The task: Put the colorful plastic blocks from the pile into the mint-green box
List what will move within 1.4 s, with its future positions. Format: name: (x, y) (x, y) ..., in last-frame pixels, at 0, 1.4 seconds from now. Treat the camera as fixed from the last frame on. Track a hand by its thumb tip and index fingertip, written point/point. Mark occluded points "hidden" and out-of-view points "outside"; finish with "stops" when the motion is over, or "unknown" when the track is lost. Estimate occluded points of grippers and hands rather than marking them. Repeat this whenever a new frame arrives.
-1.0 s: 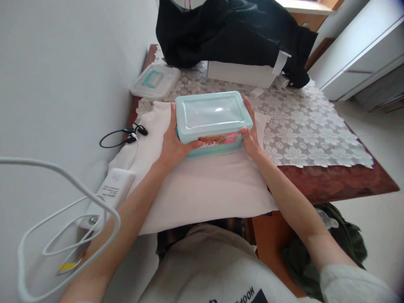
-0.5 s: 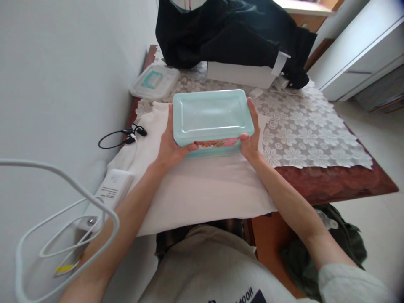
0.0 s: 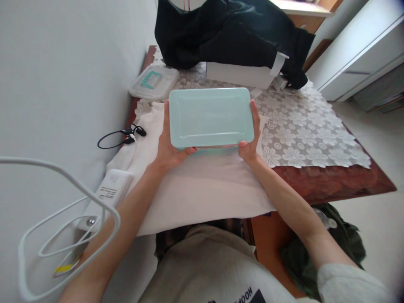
left hand: (199, 153)/(170, 102) (192, 169)/(161, 104)
right hand: (243, 146)/(251, 102) (243, 156)/(261, 104)

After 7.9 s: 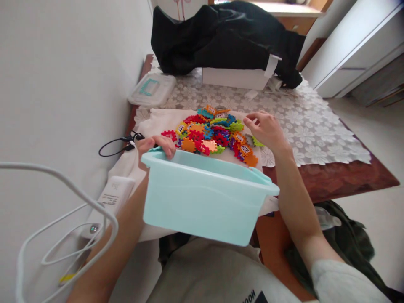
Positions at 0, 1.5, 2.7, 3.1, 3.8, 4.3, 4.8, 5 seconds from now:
mint-green plastic box: hidden (219, 203) (215, 195) stops
lime-green and gray blocks: hidden (251, 117) (212, 172) (214, 172) (216, 175) stops
red and orange blocks: hidden (211, 133) (221, 124) (236, 149) (209, 183) stops
right hand: (242, 118)/(243, 121) (252, 120)/(250, 116) (219, 125)/(219, 125) (238, 150)/(233, 151) (219, 138)/(217, 120) (223, 131)/(218, 126) (222, 134)/(223, 129) (222, 134)/(224, 130)

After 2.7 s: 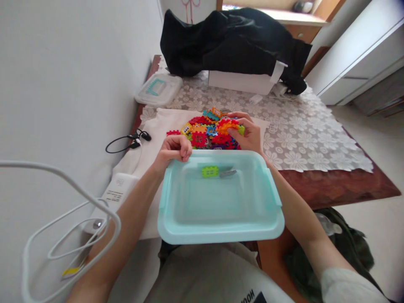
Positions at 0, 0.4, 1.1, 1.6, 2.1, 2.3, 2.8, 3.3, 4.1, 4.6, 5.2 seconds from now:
red and orange blocks: (227, 126) (243, 151) (213, 184) (213, 184) (213, 184) (213, 184) (213, 185) (213, 185) (210, 184) stops
red and lime-green window blocks: hidden hidden hidden (232, 130) (230, 130) (230, 131) (234, 129) (248, 125) (216, 189) stops
left hand: (189, 159)/(180, 157) (189, 158)/(180, 157) (187, 163)/(205, 147) (187, 161)/(207, 148) (184, 163)/(206, 147) (185, 162)/(207, 147) (188, 160)/(206, 147) (188, 159)/(205, 147) (189, 159)/(203, 148) stops
right hand: (226, 127)/(225, 127) (245, 153)/(240, 153) (224, 140)/(222, 122) (228, 133)/(224, 128) (227, 136)/(228, 131) (227, 136)/(229, 132) (230, 131)/(228, 125) (251, 127)/(249, 120) (220, 143)/(218, 132) (221, 146)/(224, 145) (225, 136)/(227, 137)

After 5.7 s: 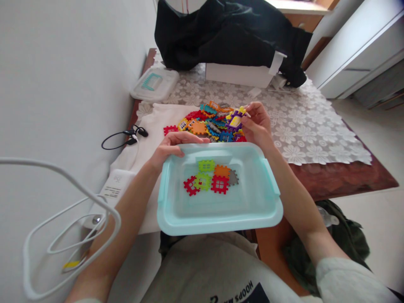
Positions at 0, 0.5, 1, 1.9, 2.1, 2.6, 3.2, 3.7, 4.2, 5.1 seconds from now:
lime-green and gray blocks: (215, 171) (216, 170) (205, 167) (204, 166) stops
red and orange blocks: (207, 178) (207, 178) (208, 179) (208, 180) (208, 180) (207, 180) (208, 180) (208, 180) (208, 180) (192, 185)
purple and yellow blocks: (236, 120) (240, 156) (227, 177) (226, 178) (226, 178) (226, 177) (226, 178) (226, 178) (227, 178) (237, 192)
blue and gray blocks: hidden hidden hidden hidden (220, 134) (220, 134) (224, 120) (242, 123) (239, 154) (223, 173)
right hand: (241, 119)/(239, 111) (251, 145)/(239, 143) (218, 138)/(216, 123) (219, 134)/(216, 135) (215, 140)/(211, 129) (217, 135)/(214, 134) (230, 122)/(228, 119) (246, 119)/(239, 113) (244, 145)/(241, 143) (220, 137)/(219, 131)

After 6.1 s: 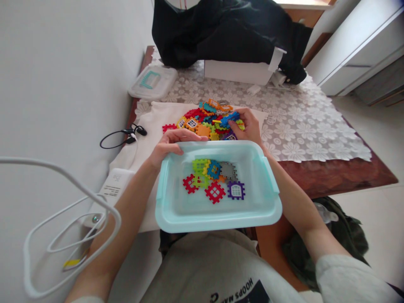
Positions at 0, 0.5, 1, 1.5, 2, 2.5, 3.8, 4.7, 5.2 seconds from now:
blue and yellow blocks: (232, 121) (243, 120) (216, 184) (216, 188) stops
blue gear-edged blocks: hidden hidden hidden (228, 129) (229, 134) (228, 133) (248, 118) (232, 173) (232, 173)
right hand: (227, 122)/(228, 115) (246, 117)/(239, 107) (233, 122)/(222, 117) (221, 132)/(217, 127) (222, 139)/(218, 130) (221, 135)/(218, 134) (247, 110)/(245, 106) (223, 129)/(220, 120) (225, 132)/(220, 130)

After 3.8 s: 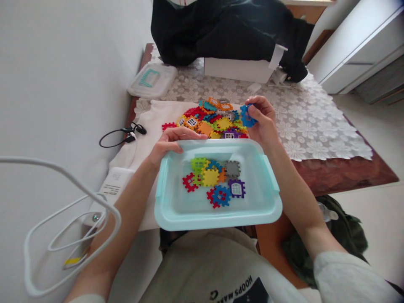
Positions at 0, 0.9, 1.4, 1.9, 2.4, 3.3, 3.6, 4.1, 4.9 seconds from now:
blue and gray blocks: (225, 168) (218, 168) (216, 168) (216, 167) (215, 168) (214, 167) stops
blue gear-edged blocks: (248, 116) (232, 171) (232, 171) (232, 172) (232, 171) (236, 172) stops
lime-green and yellow blocks: (223, 125) (223, 125) (223, 127) (223, 127) (223, 126) (237, 142) (233, 137) (240, 145) (225, 175)
right hand: (248, 108)/(246, 104) (223, 128)/(220, 119) (225, 130)/(220, 128) (220, 134)/(223, 130) (224, 128)/(218, 125) (248, 149)/(227, 145) (236, 144)/(219, 137) (250, 136)/(234, 127) (224, 130)/(222, 129)

